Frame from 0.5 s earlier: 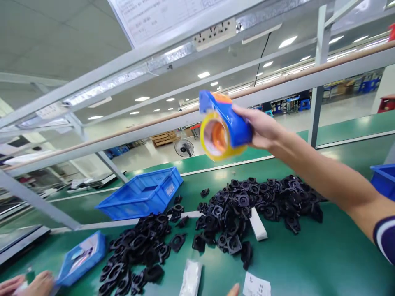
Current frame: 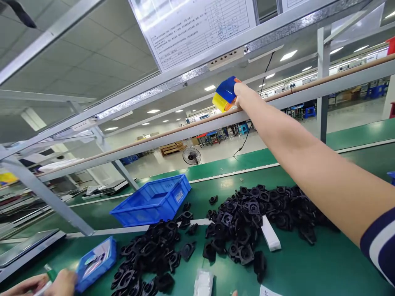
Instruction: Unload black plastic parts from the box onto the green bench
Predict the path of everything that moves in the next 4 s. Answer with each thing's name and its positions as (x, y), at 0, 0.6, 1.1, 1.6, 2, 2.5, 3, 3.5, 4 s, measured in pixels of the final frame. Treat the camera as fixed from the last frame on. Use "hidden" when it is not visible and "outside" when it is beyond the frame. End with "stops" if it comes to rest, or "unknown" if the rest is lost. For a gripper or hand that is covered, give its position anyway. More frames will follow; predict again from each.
small stack of white paper labels: (269, 292) (269, 292) (269, 292) (269, 292) outside outside outside (311, 284) (302, 284)
strip of clear tape: hidden (247, 272) (293, 235) (306, 261) (325, 263) (338, 267) (345, 282) hidden hidden

